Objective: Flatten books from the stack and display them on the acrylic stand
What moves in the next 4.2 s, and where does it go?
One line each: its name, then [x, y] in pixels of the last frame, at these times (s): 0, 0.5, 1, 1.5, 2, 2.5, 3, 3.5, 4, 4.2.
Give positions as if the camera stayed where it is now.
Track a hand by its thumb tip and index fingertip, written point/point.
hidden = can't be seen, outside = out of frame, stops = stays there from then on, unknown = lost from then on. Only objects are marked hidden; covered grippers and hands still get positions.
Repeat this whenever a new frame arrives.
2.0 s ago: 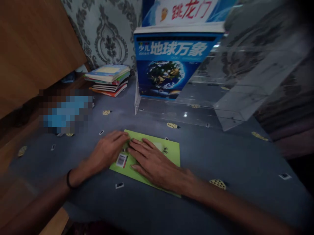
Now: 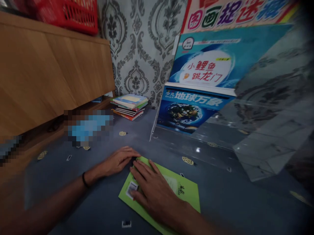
left hand: [133, 157]/[142, 156] [131, 158]/[141, 154] [134, 159]/[142, 153] [135, 164]/[142, 156] [137, 165]/[141, 156] [137, 165]/[142, 156] [149, 182]/[154, 171] [166, 207]/[175, 194] stops
right hand: [128, 192]/[128, 169] [129, 193]/[129, 168] [129, 189]/[131, 163] [135, 180]/[136, 161] [149, 195]/[153, 168] [178, 205]/[178, 176] outside/[187, 185] outside/[189, 184] [188, 197]/[191, 171] [188, 183]/[191, 165]

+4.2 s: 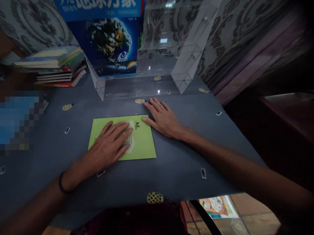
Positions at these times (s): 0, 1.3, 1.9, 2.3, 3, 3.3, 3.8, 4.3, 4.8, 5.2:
paperback with an illustrated girl on the front and a green back cover: [122, 137] [102, 124] [118, 141] [118, 141] [123, 141] stops
left hand: [127, 143]/[134, 130] [58, 106]/[77, 118] [95, 140]/[100, 134] [95, 146]/[101, 139] [94, 145]/[101, 135] [94, 144]/[100, 134] [111, 132]/[114, 119] [126, 124]/[127, 112] [129, 125]/[130, 113] [133, 130]/[135, 118]
right hand: [141, 118]/[143, 103] [129, 117]/[125, 118] [103, 139]/[100, 130] [73, 154]/[78, 132] [88, 141]/[95, 121] [103, 127]/[110, 110] [121, 96]/[114, 96] [122, 94]/[114, 98] [120, 96]/[113, 100] [120, 97]/[113, 101]

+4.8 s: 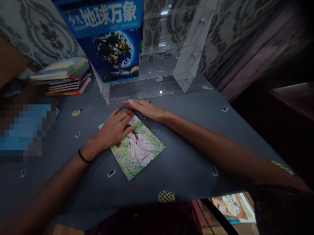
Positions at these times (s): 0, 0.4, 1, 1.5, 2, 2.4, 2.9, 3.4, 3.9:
left hand: [135, 126]/[135, 115] [140, 131]/[141, 119] [153, 150]/[154, 131] [160, 161]/[161, 140] [160, 169]/[170, 149] [153, 180]/[168, 158] [145, 190]/[157, 162] [142, 213]/[150, 170] [120, 164]/[118, 142]
right hand: [126, 99]/[119, 104] [126, 100]/[118, 105] [126, 100]/[119, 106] [126, 100]/[118, 106] [125, 101]/[119, 107] [124, 103]/[118, 108] [124, 105]/[119, 109] [121, 113]/[117, 112] [129, 141]/[126, 127]

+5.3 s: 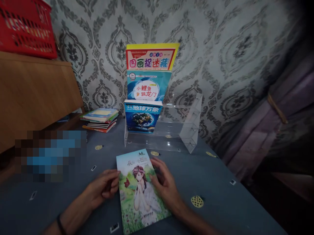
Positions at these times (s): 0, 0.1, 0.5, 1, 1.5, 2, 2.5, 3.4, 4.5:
paperback with an illustrated girl on the front and a green back cover: [141, 188] [144, 189] [136, 179] [147, 107] [145, 110] [145, 113] [143, 116] stops
left hand: [125, 170]/[115, 177] [126, 172]/[118, 181] [127, 161]/[123, 167] [125, 104]/[122, 110] [127, 108]/[124, 113] [129, 110]/[127, 114] [128, 115]/[128, 118] [128, 117]/[129, 116] [129, 114]/[128, 101]
right hand: [148, 173]/[148, 161] [149, 169]/[148, 159] [153, 165]/[145, 160] [163, 107]/[160, 102] [160, 109]/[157, 105] [158, 112]/[157, 110] [156, 116]/[156, 114] [155, 117]/[154, 122] [156, 118]/[155, 118]

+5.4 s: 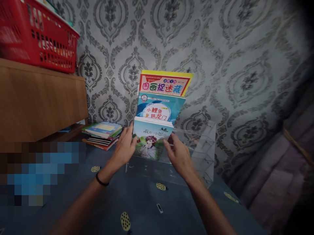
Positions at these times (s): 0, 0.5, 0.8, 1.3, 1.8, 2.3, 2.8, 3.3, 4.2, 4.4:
right hand: [165, 140]/[163, 135] [166, 141]/[163, 135] [165, 139]/[166, 128] [164, 139]/[167, 125] [162, 139]/[166, 126] [162, 139]/[167, 125] [164, 138]/[171, 123] [163, 139]/[168, 122] [159, 139]/[164, 126] [159, 141]/[164, 126]

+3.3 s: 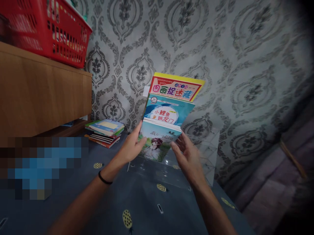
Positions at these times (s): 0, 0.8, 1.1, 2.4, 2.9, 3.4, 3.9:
left hand: [145, 138]/[143, 120] [146, 139]/[144, 122] [146, 139]/[144, 121] [147, 140]/[143, 121] [143, 138]/[140, 121] [119, 157]/[124, 150] [120, 167]/[124, 161]
right hand: [170, 142]/[176, 126] [167, 142]/[171, 128] [165, 143]/[171, 129] [165, 143]/[173, 129] [167, 143]/[172, 129] [136, 185]/[132, 185] [122, 197]/[120, 200]

